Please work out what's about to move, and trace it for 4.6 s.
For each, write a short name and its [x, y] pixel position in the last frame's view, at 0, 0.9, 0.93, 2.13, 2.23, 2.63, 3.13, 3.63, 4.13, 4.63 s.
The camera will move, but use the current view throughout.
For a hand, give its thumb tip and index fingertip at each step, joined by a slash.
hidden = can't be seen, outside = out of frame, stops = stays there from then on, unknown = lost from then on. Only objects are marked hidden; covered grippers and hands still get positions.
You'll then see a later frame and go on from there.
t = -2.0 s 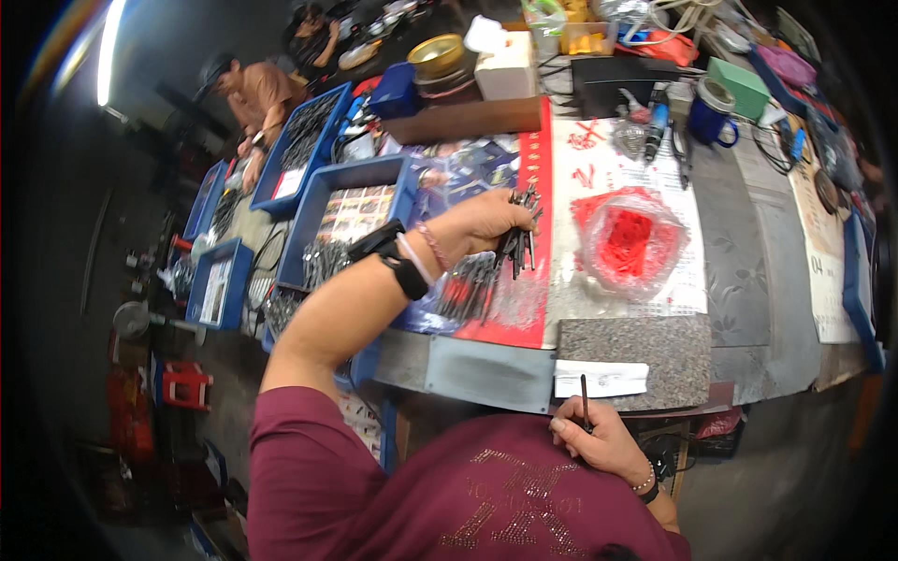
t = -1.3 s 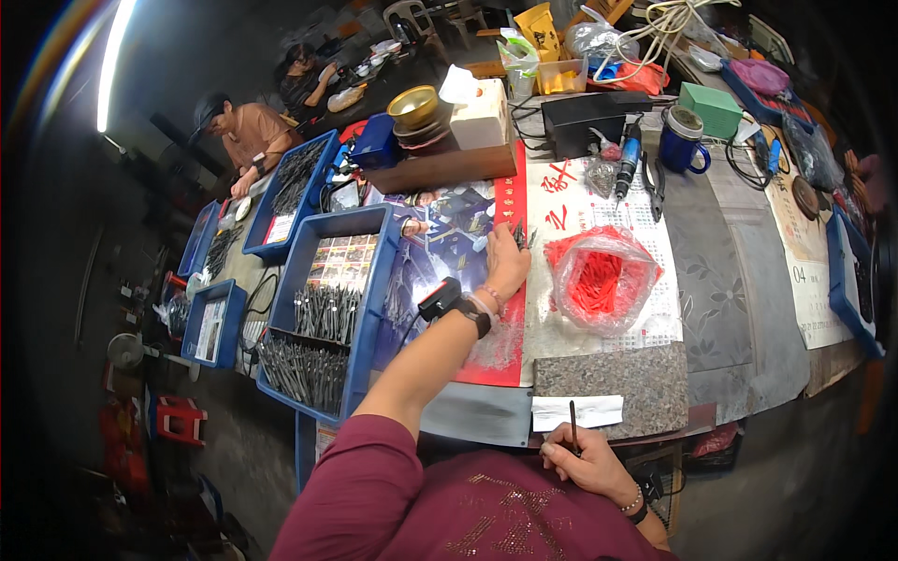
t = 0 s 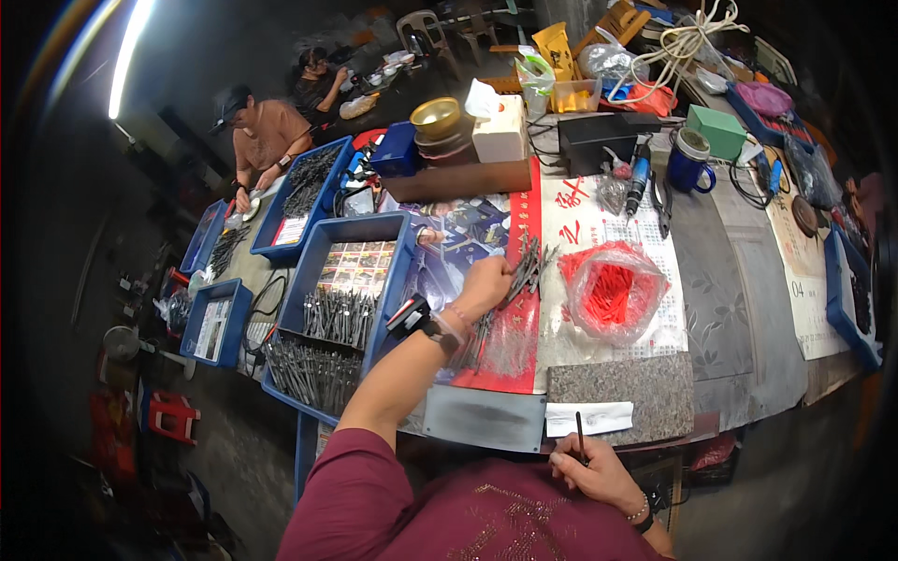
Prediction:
black-handled screwdriver: [581, 447] [602, 296] [600, 298] [634, 283] [639, 305] [597, 392] [602, 402] [602, 437] [576, 465] [579, 493]
dark metal drawing compass: hidden [518, 422] [517, 422] [508, 430] [511, 429] [535, 425] [528, 431] [539, 443] [539, 439] [552, 455]
small red plastic sleeve: hidden hidden hidden hidden hidden [553, 418] [545, 422] [547, 430] [540, 431] [554, 457]
left hand: [512, 275]/[508, 275] [502, 415]/[513, 408] [500, 415]/[512, 409] [487, 422]/[500, 415] [492, 420]/[507, 417] [534, 412]/[548, 399] [529, 409]/[538, 406] [523, 403]/[543, 403] [530, 413]/[548, 413] [545, 454]/[553, 451]
right hand: [555, 458]/[557, 464] [618, 311]/[617, 306] [617, 310]/[615, 305] [619, 297]/[622, 279] [609, 324]/[613, 307] [561, 424]/[562, 396] [568, 416]/[563, 412] [563, 444]/[556, 430] [557, 457]/[550, 436] [571, 470]/[565, 456]

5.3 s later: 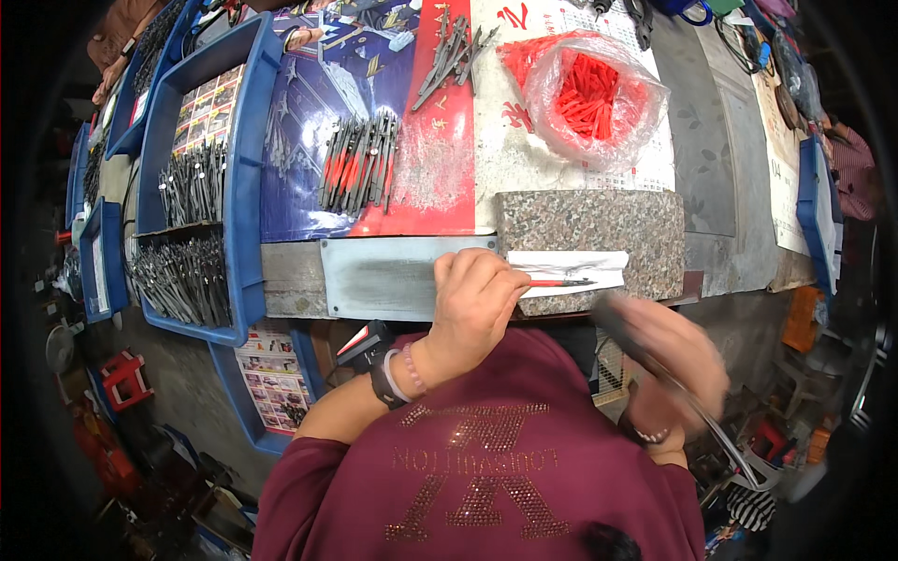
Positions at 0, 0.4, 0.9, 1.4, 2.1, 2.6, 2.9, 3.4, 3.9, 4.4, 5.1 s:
black-handled screwdriver: [669, 379] [615, 328] [628, 311] [615, 303] [654, 321] [650, 354] [672, 314] [597, 328] [578, 324] [566, 324] [537, 288]
dark metal drawing compass: [556, 283] [537, 286] [536, 285] [533, 286] [548, 285] [550, 285] [545, 286] [555, 305] [544, 316] [521, 302] [495, 284]
small red plastic sleeve: [544, 283] [538, 285] [538, 286] [533, 286] [540, 286] [541, 286] [535, 286] [538, 307] [524, 327] hidden hidden
left hand: [517, 288]/[525, 280] [499, 290]/[506, 281] [500, 292]/[506, 284] [499, 294]/[506, 283] [499, 296]/[504, 286] [498, 296]/[503, 286] [494, 293]/[499, 283] [488, 314]/[488, 310] [506, 331]/[512, 326] [507, 332]/[516, 285] [472, 300]/[479, 269]
right hand: [622, 322]/[615, 301] [605, 304]/[587, 283] [634, 294]/[585, 278] [591, 281]/[570, 273] [671, 312]/[622, 285] [636, 322]/[607, 293] [673, 289]/[631, 280] [580, 320]/[564, 289] [534, 321]/[526, 319] [513, 318]/[518, 308] [500, 293]/[501, 297]

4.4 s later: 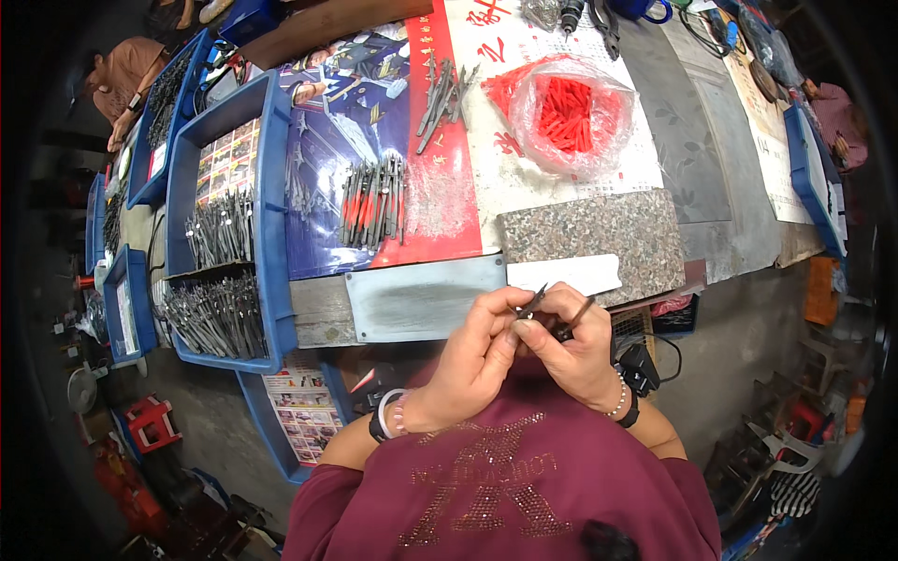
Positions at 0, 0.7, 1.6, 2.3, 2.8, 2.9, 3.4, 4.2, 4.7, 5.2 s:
black-handled screwdriver: [572, 323] [543, 294] [568, 311] [513, 321] [499, 320] [490, 327] [474, 329] [558, 330] [573, 330] [568, 332]
dark metal drawing compass: [529, 307] [504, 296] hidden hidden hidden hidden hidden hidden hidden hidden
left hand: [519, 336]/[522, 293] [486, 313]/[489, 284] [399, 406]/[405, 405] [409, 335]/[414, 341] [411, 322]/[414, 329] [409, 324]/[412, 331] [404, 331]/[407, 341] [383, 224]/[400, 220] [417, 108]/[414, 107] [414, 105]/[416, 100]
right hand: [523, 323]/[527, 313] [510, 303]/[512, 308] [535, 318]/[529, 313] [490, 334]/[487, 335] [481, 336]/[476, 333] [475, 346]/[472, 343] [466, 354]/[462, 346] [530, 346]/[529, 342] [553, 344]/[548, 331] [531, 346]/[525, 336]

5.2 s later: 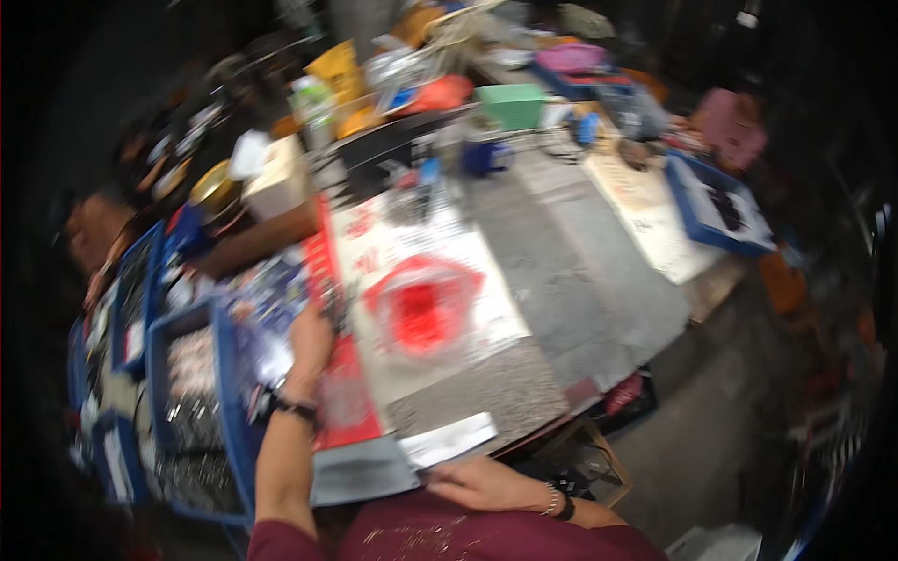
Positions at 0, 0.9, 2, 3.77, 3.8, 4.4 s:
black-handled screwdriver: [463, 475] [456, 480] [455, 481] [461, 440] [457, 442] [553, 376]
dark metal drawing compass: hidden hidden hidden [405, 447] [401, 448] [357, 461]
left hand: [324, 314]/[325, 308] [338, 316]/[332, 318] [341, 349]/[330, 352] [373, 437]/[381, 437] [367, 434]/[375, 435] [319, 456]/[329, 444]
right hand: [433, 491]/[432, 483] [447, 495]/[449, 489] [445, 499]/[448, 489] [416, 458]/[413, 445] [411, 462]/[406, 447] [506, 380]/[504, 373]

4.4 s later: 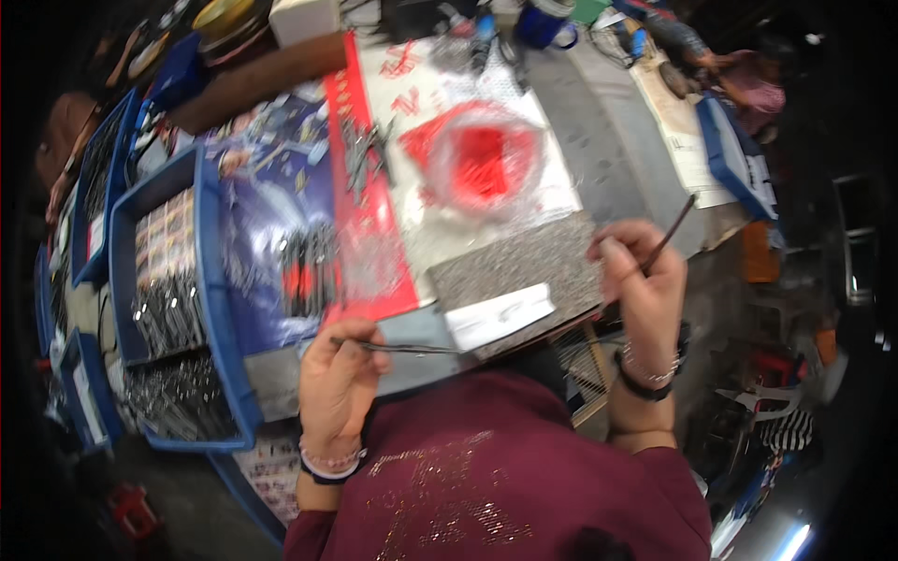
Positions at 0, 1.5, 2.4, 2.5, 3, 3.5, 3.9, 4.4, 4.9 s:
black-handled screwdriver: [657, 250] [460, 299] [514, 300] [515, 328] [497, 329] [500, 318] [509, 322] [511, 352] [502, 381]
dark metal drawing compass: [397, 348] [425, 371] [457, 360] [461, 397] [452, 395] [443, 386] [441, 394] [446, 377] [438, 366]
small red plastic sleeve: hidden hidden [476, 320] [474, 342] [455, 338] [469, 309] [451, 321] [442, 355] [430, 372]
left hand: [347, 345]/[357, 326] [413, 341]/[423, 334] [433, 350]/[445, 346] [443, 367]/[453, 360] [440, 367]/[449, 362] [423, 355]/[437, 347] [406, 350]/[425, 338] [402, 343]/[425, 327] [414, 343]/[433, 330]
right hand: [605, 247]/[600, 240] [440, 330]/[434, 308] [464, 337]/[461, 331] [469, 347]/[466, 343] [452, 348]/[447, 345] [475, 311]/[459, 315] [463, 339]/[451, 316] [463, 370]/[449, 351] [469, 384]/[445, 372]

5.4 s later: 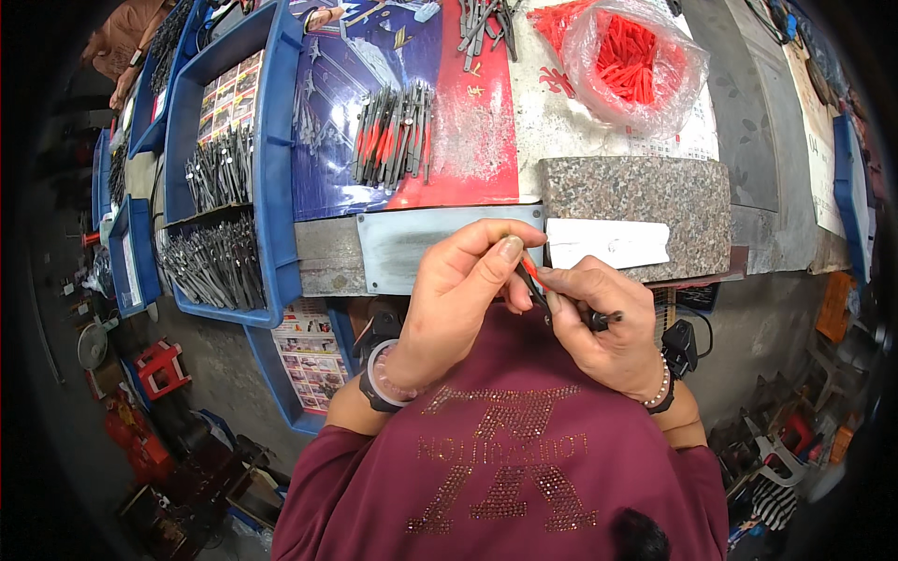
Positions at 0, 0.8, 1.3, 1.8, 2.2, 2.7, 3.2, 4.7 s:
black-handled screwdriver: [600, 320] [682, 322] [744, 323] [659, 289] [646, 277] [648, 265] [672, 345] [645, 279]
dark metal drawing compass: [535, 290] [592, 292] [599, 250] [578, 252] [571, 252] [568, 252] [598, 251] [594, 264]
small red plastic sleeve: [530, 269] [600, 296] [590, 249] [584, 252] [575, 253] [583, 252] [590, 252] [578, 268]
left hand: [512, 241]/[539, 237] [571, 290]/[579, 281] [563, 252]/[570, 243] [540, 255]/[550, 242] [549, 253]/[550, 244] [551, 257]/[552, 248] [548, 256]/[552, 247] [519, 281]/[513, 272]
right hand: [556, 306]/[542, 273] [632, 296]/[633, 270] [777, 316]/[726, 260] [657, 272]/[633, 255] [601, 254]/[595, 242] [634, 243]/[611, 238] [667, 294]/[644, 259] [619, 265]/[602, 246]

